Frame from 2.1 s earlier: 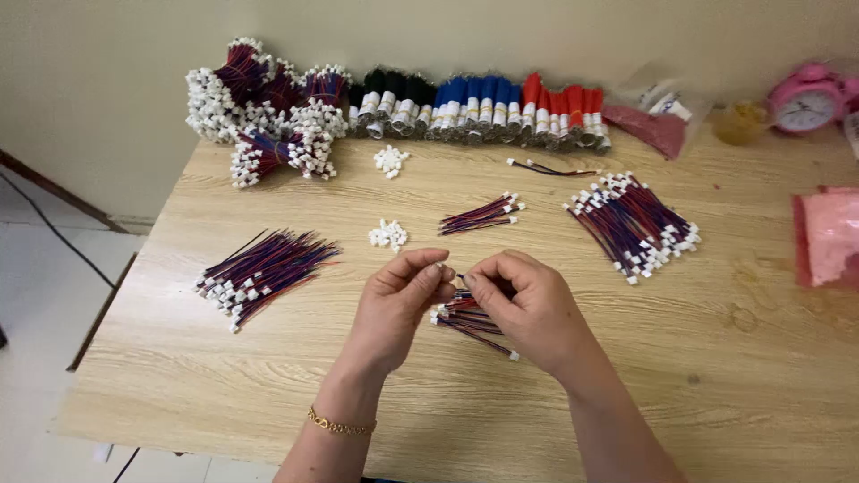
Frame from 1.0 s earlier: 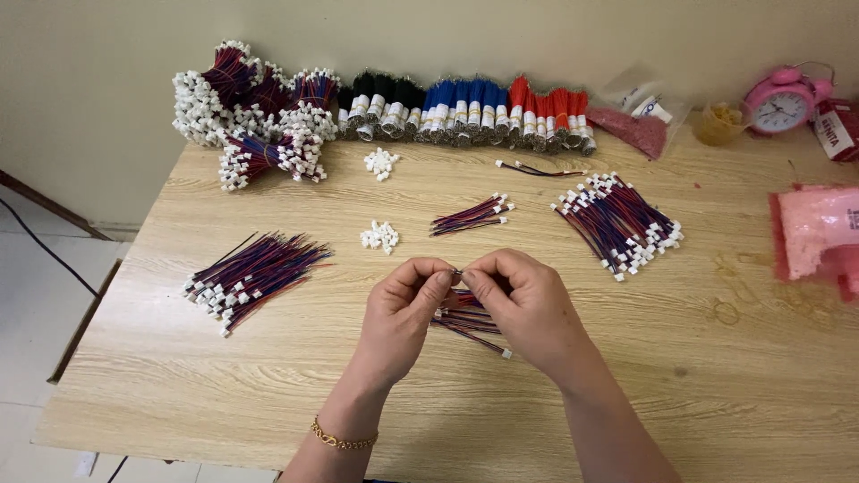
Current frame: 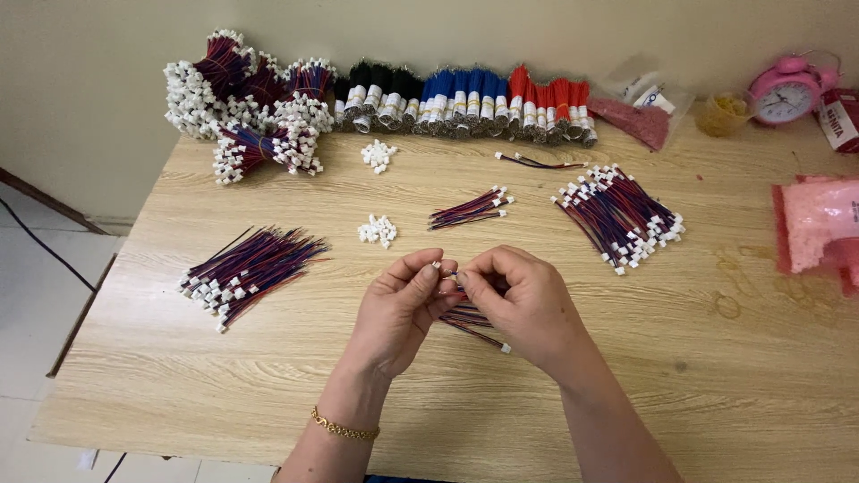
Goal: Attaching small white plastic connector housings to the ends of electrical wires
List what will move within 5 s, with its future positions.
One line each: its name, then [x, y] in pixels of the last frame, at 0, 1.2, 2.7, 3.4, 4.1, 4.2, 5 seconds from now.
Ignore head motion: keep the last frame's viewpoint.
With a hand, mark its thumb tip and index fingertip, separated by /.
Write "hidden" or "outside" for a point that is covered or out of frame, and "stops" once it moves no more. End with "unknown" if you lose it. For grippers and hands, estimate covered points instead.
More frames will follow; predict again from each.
red, blue and black wire harness: hidden hidden hidden hidden [483, 217] [484, 225] [488, 259]
left hand: [432, 269]/[440, 252] [442, 277]/[445, 267] [437, 272]/[443, 260] [442, 281]/[444, 271] [431, 258]/[432, 244] [439, 248]/[441, 228] [442, 272]/[450, 276]
right hand: [465, 277]/[466, 282] [468, 276]/[473, 286] [459, 270]/[469, 282] [457, 281]/[460, 283] [505, 218]/[508, 221] [514, 220]/[514, 215] [532, 249]/[532, 240]

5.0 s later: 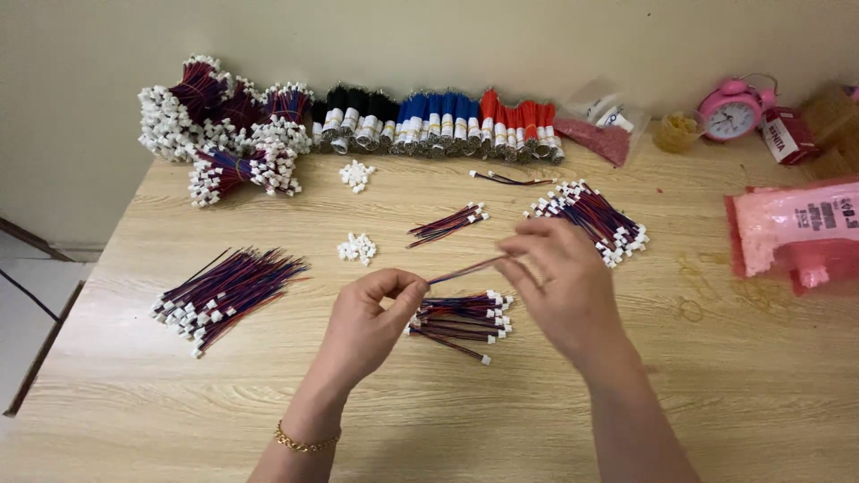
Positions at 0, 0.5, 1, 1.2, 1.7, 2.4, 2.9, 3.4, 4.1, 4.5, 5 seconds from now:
red, blue and black wire harness: [463, 271] [447, 287] [438, 286] [435, 295] [451, 275] [444, 292] stops
left hand: [420, 285]/[427, 288] [428, 293]/[435, 293] [429, 290]/[431, 288] [429, 296]/[429, 286] [375, 264]/[363, 259] [414, 280]/[425, 280] [408, 283]/[425, 289] [417, 287]/[426, 292] [412, 274]/[416, 273] [411, 276]/[415, 270] [423, 281]/[424, 276]
right hand: [504, 259]/[504, 251] [453, 286]/[454, 291] [448, 284]/[440, 281] [445, 294]/[441, 292] [445, 279]/[443, 283] [442, 295]/[447, 301] [439, 299]/[447, 306] [443, 296]/[450, 303] [435, 296]/[434, 298] [440, 284]/[447, 299] [436, 288]/[441, 295]

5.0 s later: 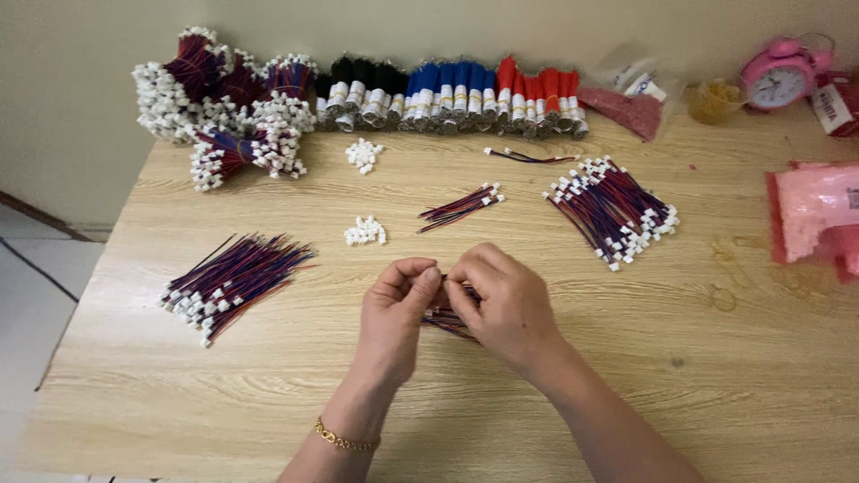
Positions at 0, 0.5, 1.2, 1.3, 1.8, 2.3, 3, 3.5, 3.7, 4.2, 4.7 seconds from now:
red, blue and black wire harness: hidden hidden [457, 208] [453, 211] [460, 276] [478, 269] [454, 281] [451, 278] [452, 271] [462, 276] [466, 265]
left hand: [435, 271]/[436, 266] [418, 275]/[419, 273] [428, 257]/[428, 245] [435, 250]/[432, 226] [470, 281]/[478, 276] [433, 283]/[443, 286] [440, 279]/[446, 277] [435, 279]/[444, 283] [431, 273]/[439, 277] [397, 255]/[389, 245] [381, 240]/[373, 236]
right hand: [448, 281]/[454, 288] [484, 206]/[484, 194] [492, 210]/[490, 207] [494, 217]/[487, 212] [470, 279]/[465, 268] [515, 251]/[518, 230] [464, 284]/[463, 288] [460, 278]/[453, 268] [460, 270]/[459, 260] [458, 276]/[458, 278] [463, 271]/[462, 275]

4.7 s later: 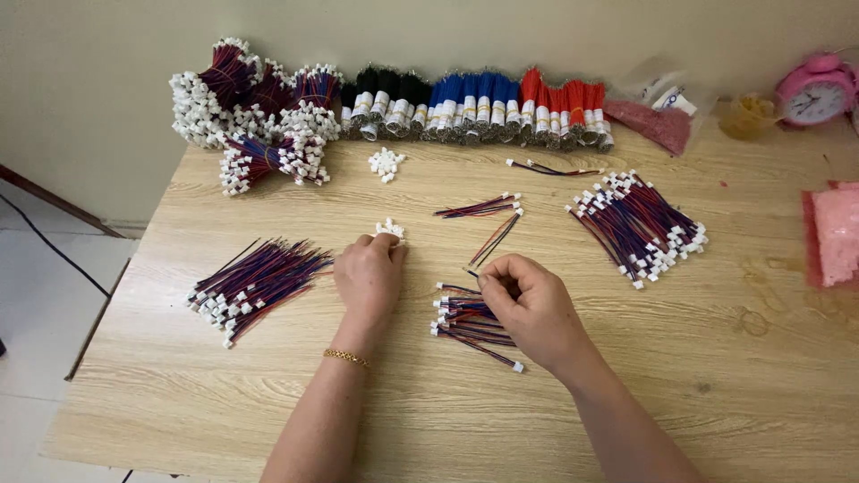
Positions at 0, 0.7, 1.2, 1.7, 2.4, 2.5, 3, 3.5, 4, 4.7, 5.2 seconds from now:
red, blue and black wire harness: [486, 279] [483, 297] [481, 301] [482, 302] [485, 302] [484, 302] [480, 294] [474, 289] [485, 295] stops
left hand: [400, 249]/[393, 245] [431, 266]/[442, 258] [441, 288]/[454, 279] [443, 291]/[455, 277] [450, 290]/[459, 281] [452, 290]/[460, 283] [438, 279]/[451, 269] [438, 281]/[450, 273] [441, 284]/[455, 273] [446, 283]/[457, 271] [455, 282]/[464, 272]
right hand: [483, 285]/[482, 289] [480, 299]/[481, 304] [479, 306]/[484, 311] [483, 302]/[488, 309] [478, 302]/[483, 313] [477, 301]/[483, 308] [469, 308]/[466, 309] [463, 308]/[470, 307] [478, 293]/[492, 306] [477, 288]/[487, 302] [481, 284]/[492, 299]

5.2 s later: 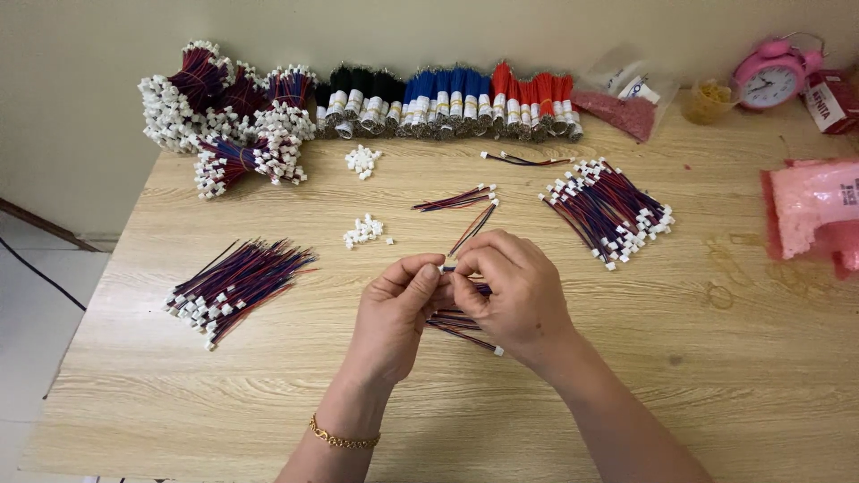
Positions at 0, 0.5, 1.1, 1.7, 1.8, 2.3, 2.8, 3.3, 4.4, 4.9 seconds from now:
red, blue and black wire harness: [472, 227] [472, 227] [464, 212] [481, 264] [474, 272] [458, 279] [451, 282] [444, 284] [460, 261] [463, 285]
left hand: [431, 268]/[439, 258] [431, 284]/[434, 276] [437, 255]/[439, 243] [475, 272]/[488, 270] [466, 272]/[479, 272] [435, 278]/[441, 284] [438, 279]/[443, 279] [444, 280]/[444, 280] [409, 244]/[411, 241] [428, 268]/[440, 261]
right hand: [454, 266]/[464, 279] [486, 249]/[489, 241] [493, 222]/[499, 219] [487, 256]/[486, 247] [483, 263]/[479, 258] [473, 269]/[478, 257] [460, 277]/[465, 289] [457, 280]/[451, 280] [458, 270]/[457, 273] [460, 285]/[466, 291]

